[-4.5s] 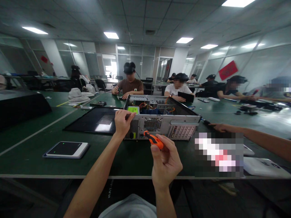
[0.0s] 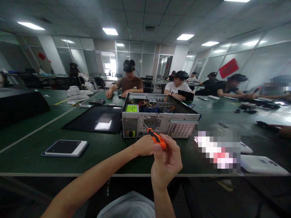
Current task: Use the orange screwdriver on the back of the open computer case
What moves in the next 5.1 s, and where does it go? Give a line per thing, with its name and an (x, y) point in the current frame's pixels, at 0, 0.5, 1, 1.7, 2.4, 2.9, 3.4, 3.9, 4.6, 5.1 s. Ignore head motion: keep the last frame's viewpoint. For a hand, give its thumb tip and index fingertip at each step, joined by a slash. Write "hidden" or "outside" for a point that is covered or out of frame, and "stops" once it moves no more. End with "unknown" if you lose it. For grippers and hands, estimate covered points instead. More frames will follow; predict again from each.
orange and black screwdriver: (155, 136) (128, 147) (118, 153) (117, 153) (117, 153) (116, 154) (116, 154) (116, 152) stops
left hand: (159, 149)/(161, 146) (129, 131)/(127, 129) (122, 137)/(120, 136) (121, 138)/(122, 134) (121, 137)/(119, 137) (121, 136)/(123, 135) (129, 135)/(138, 131) (128, 135)/(137, 129) (128, 135)/(137, 126) (128, 136)/(137, 126)
right hand: (156, 142)/(161, 138) (123, 160)/(127, 154) (111, 168)/(110, 162) (113, 167)/(110, 162) (113, 167)/(109, 162) (107, 169)/(108, 160) (108, 171)/(110, 160) (108, 168)/(109, 163) (111, 171)/(113, 163) (110, 170)/(112, 157)

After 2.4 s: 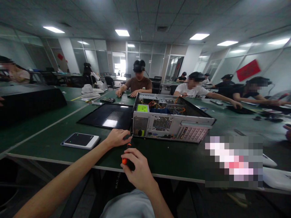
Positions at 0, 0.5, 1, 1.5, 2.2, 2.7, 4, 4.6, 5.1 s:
left hand: (131, 136)/(128, 135) (130, 135)/(132, 133) (138, 134)/(147, 131) (136, 134)/(146, 129) stops
right hand: (123, 164)/(120, 158) (117, 164)/(118, 156) (118, 167)/(120, 156) (118, 164)/(119, 159) (121, 167)/(123, 159) (121, 166)/(122, 154) (121, 168)/(121, 155) (122, 168)/(122, 153) (121, 167)/(125, 154)

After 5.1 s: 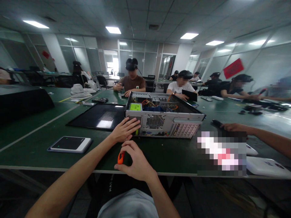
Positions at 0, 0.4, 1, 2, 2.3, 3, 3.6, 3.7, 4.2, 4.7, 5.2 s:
orange and black screwdriver: (122, 152) (122, 150) (122, 153) (125, 152) (124, 151) (138, 144) (155, 143) (156, 143) (157, 143) (159, 143) (163, 144)
left hand: (130, 132)/(140, 126) (129, 133)/(140, 126) (130, 132)/(140, 126) (130, 133)/(140, 126) (130, 132)/(140, 126) (131, 134)/(140, 126) (128, 129)/(130, 129) (124, 131)/(127, 132) (117, 140)/(120, 140) (131, 146)/(133, 147) (139, 146)/(142, 146)
right hand: (114, 168)/(118, 155) (118, 163)/(117, 149) (113, 167)/(118, 154) (115, 163)/(119, 153) (116, 163)/(118, 152) (145, 145)/(136, 141) (167, 142)/(160, 141) (168, 142)/(162, 140) (170, 142)/(164, 141) (173, 143)/(167, 142) (176, 147)/(171, 144)

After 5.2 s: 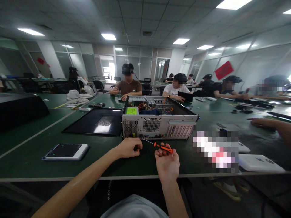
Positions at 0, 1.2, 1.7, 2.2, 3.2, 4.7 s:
orange and black screwdriver: (160, 147) (159, 147) (158, 146) (158, 147) (159, 146) (136, 138)
left hand: (137, 150)/(140, 150) (135, 142)/(135, 141) (139, 142)/(132, 139) (139, 142)/(132, 138) (140, 139)/(135, 136) (133, 123)/(136, 117)
right hand: (172, 148)/(168, 146) (172, 147)/(167, 146) (171, 146)/(166, 146) (171, 146)/(167, 146) (172, 144)/(167, 147) (129, 146)/(131, 138)

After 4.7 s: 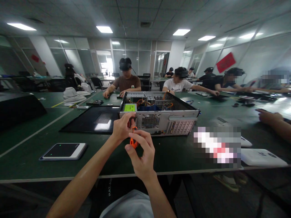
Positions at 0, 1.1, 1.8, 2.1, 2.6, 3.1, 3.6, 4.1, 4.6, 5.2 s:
left hand: (132, 120)/(134, 113) (141, 112)/(137, 104) stops
right hand: (127, 145)/(128, 136) (135, 148)/(140, 138) (130, 146)/(136, 139) (135, 147)/(132, 135) (135, 146)/(134, 134) (134, 145)/(133, 133) (130, 144)/(133, 138) (128, 144)/(129, 137) (129, 143)/(129, 135) (133, 144)/(132, 132)

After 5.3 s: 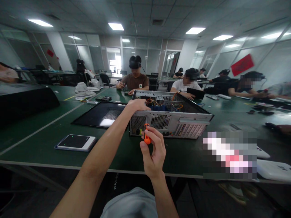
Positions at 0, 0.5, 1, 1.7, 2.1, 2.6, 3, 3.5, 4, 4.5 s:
orange and black screwdriver: (147, 132) (146, 134) (145, 134) (145, 134) (150, 134) (169, 135) (177, 145) (178, 144) (173, 144) (174, 145)
left hand: (151, 110)/(146, 103) (150, 110)/(146, 103) (150, 110)/(146, 103) (150, 110)/(146, 102) (151, 110)/(146, 103) (149, 100)/(149, 99) (158, 134)/(159, 134) (164, 147)/(168, 143) (163, 148)/(164, 148) (163, 148)/(164, 147)
right hand: (143, 142)/(144, 133) (141, 143)/(143, 133) (139, 144)/(146, 135) (138, 141)/(145, 137) (146, 141)/(153, 134) (182, 138)/(176, 136) (184, 146)/(185, 145) (178, 146)/(183, 144) (173, 145)/(176, 144) (176, 147)/(176, 145)

